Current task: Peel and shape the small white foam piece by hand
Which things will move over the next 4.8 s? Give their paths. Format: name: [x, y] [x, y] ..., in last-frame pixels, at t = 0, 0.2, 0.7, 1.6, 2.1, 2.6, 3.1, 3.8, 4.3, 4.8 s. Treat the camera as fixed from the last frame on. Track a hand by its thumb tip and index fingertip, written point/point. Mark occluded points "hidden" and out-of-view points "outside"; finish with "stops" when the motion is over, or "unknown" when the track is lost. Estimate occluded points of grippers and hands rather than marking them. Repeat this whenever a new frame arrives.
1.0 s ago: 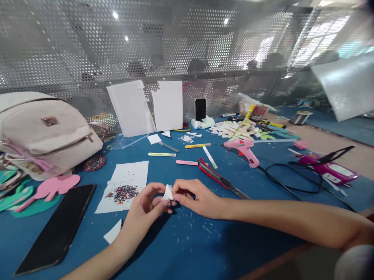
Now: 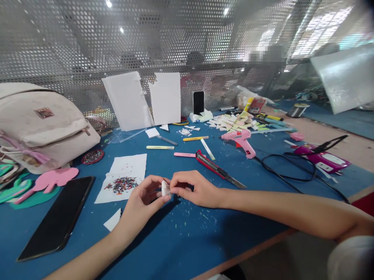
small white foam piece: [165, 189] [165, 190] [172, 197] [171, 197] [166, 190] [166, 190] [168, 189] [168, 192] [170, 194] [170, 196]
left hand: [171, 194]/[167, 185] [170, 193]/[164, 186] [176, 204]/[173, 195] [175, 202]/[172, 194] [169, 195]/[164, 185] [171, 195]/[165, 185] [171, 196]/[166, 184] [171, 197]/[165, 191] [175, 200]/[168, 193] [176, 201]/[169, 194]
right hand: [171, 191]/[174, 195] [173, 188]/[176, 192] [175, 188]/[168, 187] [173, 190]/[172, 192] [172, 183]/[173, 184] [170, 186]/[170, 185] [169, 183]/[172, 186] [170, 184]/[172, 186] [169, 185]/[171, 187] [167, 195]/[167, 192]

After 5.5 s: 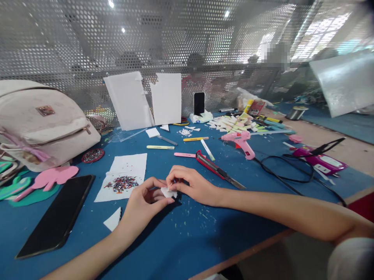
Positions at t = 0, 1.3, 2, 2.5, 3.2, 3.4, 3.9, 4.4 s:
small white foam piece: [169, 193] [165, 185] [166, 187] [168, 192] stops
left hand: [174, 198]/[167, 190] [167, 191]/[164, 181] [169, 191]/[164, 183] [174, 196]/[167, 187] [172, 195]/[166, 187] [172, 195]/[166, 187] [172, 193]/[167, 188] [171, 196]/[168, 186]
right hand: [169, 188]/[170, 191] [171, 149]/[167, 145] [170, 183]/[165, 178] [166, 191]/[163, 178] [169, 183]/[168, 170] [168, 187]/[168, 173] [168, 182]/[168, 181] [167, 187]/[170, 177]

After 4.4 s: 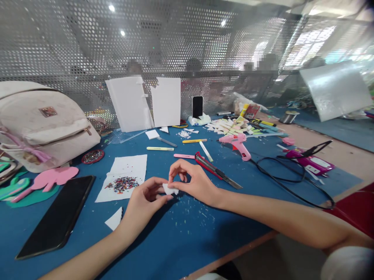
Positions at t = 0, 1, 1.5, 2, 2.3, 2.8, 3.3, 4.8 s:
small white foam piece: [171, 190] [172, 192] [173, 189] [173, 189] [173, 189] [169, 184] [167, 181] [173, 189]
left hand: [172, 195]/[169, 185] [174, 195]/[166, 189] [173, 194]/[165, 187] [172, 195]/[165, 186] [172, 195]/[165, 186] [168, 188]/[161, 178] [166, 183]/[163, 177] [169, 187]/[167, 189]
right hand: [168, 186]/[171, 177] [169, 184]/[166, 179] [173, 159]/[172, 156] [178, 127]/[179, 124] [178, 127]/[178, 123] [171, 157]/[165, 154] [173, 189]/[169, 173] [174, 185]/[171, 173]

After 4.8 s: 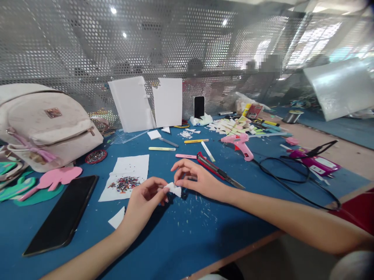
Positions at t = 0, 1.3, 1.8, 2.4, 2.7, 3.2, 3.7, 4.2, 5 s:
small white foam piece: [175, 189] [175, 196] [174, 194] [175, 194] [176, 195] [175, 197] [176, 197] [175, 195] [175, 192]
right hand: [176, 184]/[173, 173] [173, 193]/[177, 176] [172, 194]/[176, 178] [175, 193]/[177, 176] [175, 193]/[175, 177] [175, 193]/[173, 180] [179, 190]/[176, 183] [175, 190]/[178, 178] [179, 186]/[173, 183]

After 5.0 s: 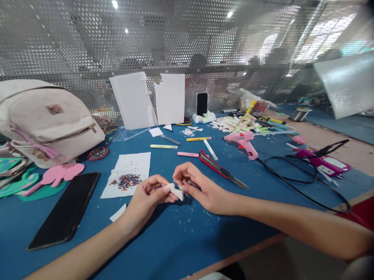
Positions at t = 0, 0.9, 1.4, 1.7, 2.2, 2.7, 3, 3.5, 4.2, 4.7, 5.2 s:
small white foam piece: [176, 191] [178, 195] [171, 185] [163, 179] [167, 178] [175, 186] [172, 183] [171, 183] [173, 185] [173, 185] [175, 188]
left hand: [172, 186]/[171, 189] [175, 188]/[172, 190] [169, 180]/[167, 178] [162, 175]/[158, 175] [164, 177]/[159, 177] [174, 186]/[169, 180] [172, 183]/[168, 183] [171, 183]/[166, 184] [174, 186]/[168, 186] stops
right hand: [181, 185]/[175, 181] [189, 127]/[189, 125] [189, 121]/[188, 122] [167, 156]/[165, 156] [172, 172]/[174, 179] [173, 176]/[184, 186] [175, 172]/[186, 186] [173, 174]/[184, 188] [173, 173]/[184, 188] [171, 174]/[183, 188] [175, 171]/[187, 186]

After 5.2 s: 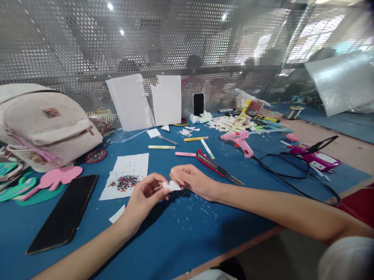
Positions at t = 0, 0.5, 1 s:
right hand: [172, 170]/[185, 184] [168, 176]/[180, 189] [169, 178]/[179, 188]

